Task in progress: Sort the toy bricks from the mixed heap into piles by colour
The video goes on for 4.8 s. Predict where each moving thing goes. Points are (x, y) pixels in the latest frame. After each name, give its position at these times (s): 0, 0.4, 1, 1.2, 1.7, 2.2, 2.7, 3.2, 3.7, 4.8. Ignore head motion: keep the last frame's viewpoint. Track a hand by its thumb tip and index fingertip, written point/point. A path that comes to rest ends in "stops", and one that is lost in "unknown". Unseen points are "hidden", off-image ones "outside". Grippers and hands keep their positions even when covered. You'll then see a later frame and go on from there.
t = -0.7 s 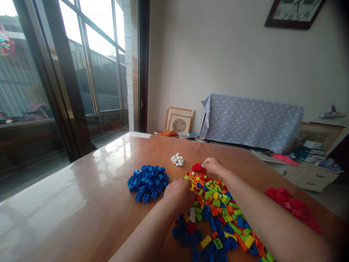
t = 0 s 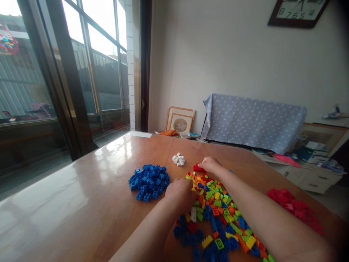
white square brick: (194, 215) (194, 215) (194, 215) (194, 215) (194, 215) (195, 218) (205, 215) (214, 213) (212, 220) (212, 220)
left hand: (195, 193)/(191, 191) (195, 192)/(191, 192) (195, 193)/(191, 192) (195, 193)/(191, 192) (193, 191)/(191, 193) (191, 190)/(192, 191) (193, 191)/(191, 190) (188, 198)/(192, 195) (193, 200)/(195, 196) (209, 195)/(208, 187)
right hand: (200, 167)/(203, 169) (198, 164)/(203, 168) (204, 165)/(206, 168) (203, 167)/(206, 169) (203, 166)/(206, 170) (204, 223)/(200, 222) (221, 215)/(219, 219) (220, 207)/(218, 209) (215, 208)/(212, 209) (213, 190)/(209, 190)

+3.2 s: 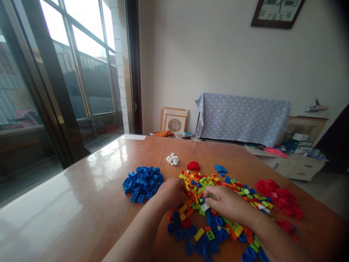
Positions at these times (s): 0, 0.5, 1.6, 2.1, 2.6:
white square brick: (205, 207) (201, 215) stops
left hand: (181, 196)/(185, 193) (186, 198)/(188, 194) (200, 191)/(198, 184) (196, 187)/(198, 185) (185, 178)/(186, 176)
right hand: (210, 201)/(208, 203) (206, 203)/(204, 204) (202, 186)/(200, 187) (206, 182)/(203, 185) (236, 171)/(233, 174)

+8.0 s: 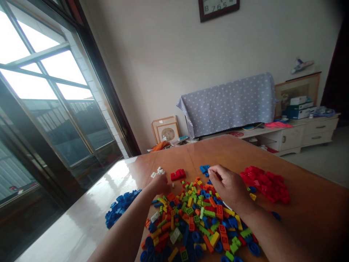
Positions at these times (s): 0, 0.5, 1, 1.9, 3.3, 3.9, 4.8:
left hand: (168, 188)/(167, 185) (171, 170)/(170, 169) (175, 173)/(172, 171) (179, 185)/(181, 184) (193, 189)/(197, 191) (172, 209)/(174, 212) (199, 233)/(198, 208)
right hand: (211, 173)/(210, 175) (211, 172)/(209, 175) (212, 172)/(209, 175) (211, 173)/(209, 175) (213, 171)/(212, 173) (214, 172)/(212, 174) (204, 190)/(205, 193)

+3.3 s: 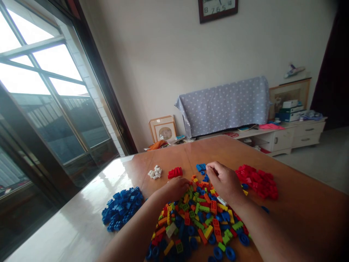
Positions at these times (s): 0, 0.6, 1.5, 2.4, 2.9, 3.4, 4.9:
left hand: (190, 186)/(193, 188) (169, 205)/(171, 207) (194, 226)/(194, 203) (200, 246)/(199, 213) (197, 243)/(192, 219) (179, 211)/(178, 205) (177, 208)/(174, 203)
right hand: (209, 169)/(207, 170) (209, 170)/(208, 172) (200, 187)/(201, 189) (209, 178)/(205, 178) (204, 192)/(203, 191) (204, 187)/(204, 187) unknown

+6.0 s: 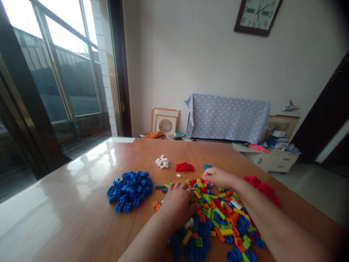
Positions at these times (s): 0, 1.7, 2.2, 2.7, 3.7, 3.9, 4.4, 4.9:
small red brick: hidden hidden hidden (194, 187) (196, 176) (191, 170) (181, 169) (181, 168)
left hand: (199, 206)/(195, 197) (198, 202)/(197, 195) (197, 200)/(196, 194) (190, 191)/(192, 189) (185, 195)/(184, 191) (182, 198)/(180, 190) (185, 203)/(181, 190) (184, 202)/(181, 192)

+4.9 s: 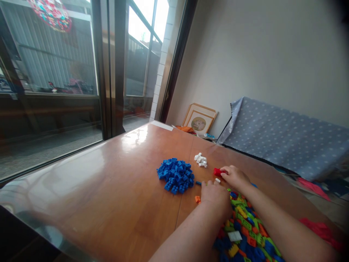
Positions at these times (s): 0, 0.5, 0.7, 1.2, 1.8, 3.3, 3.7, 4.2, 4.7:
small red brick: hidden hidden hidden hidden hidden (265, 225) (271, 215) (270, 207) (286, 199)
left hand: (230, 208)/(224, 196) (227, 204)/(222, 194) (225, 199)/(221, 191) (211, 175)/(212, 174) (211, 187)/(214, 185) (230, 196)/(231, 200) (236, 197)/(239, 198) (236, 201)/(244, 196) (241, 198)/(245, 200)
right hand: (222, 173)/(220, 172) (226, 172)/(225, 171) (240, 180)/(237, 177) (276, 199)/(267, 196) (278, 201)/(269, 201) (273, 228)/(276, 230) (276, 220)/(273, 217) (273, 213)/(268, 206) (286, 202)/(283, 198)

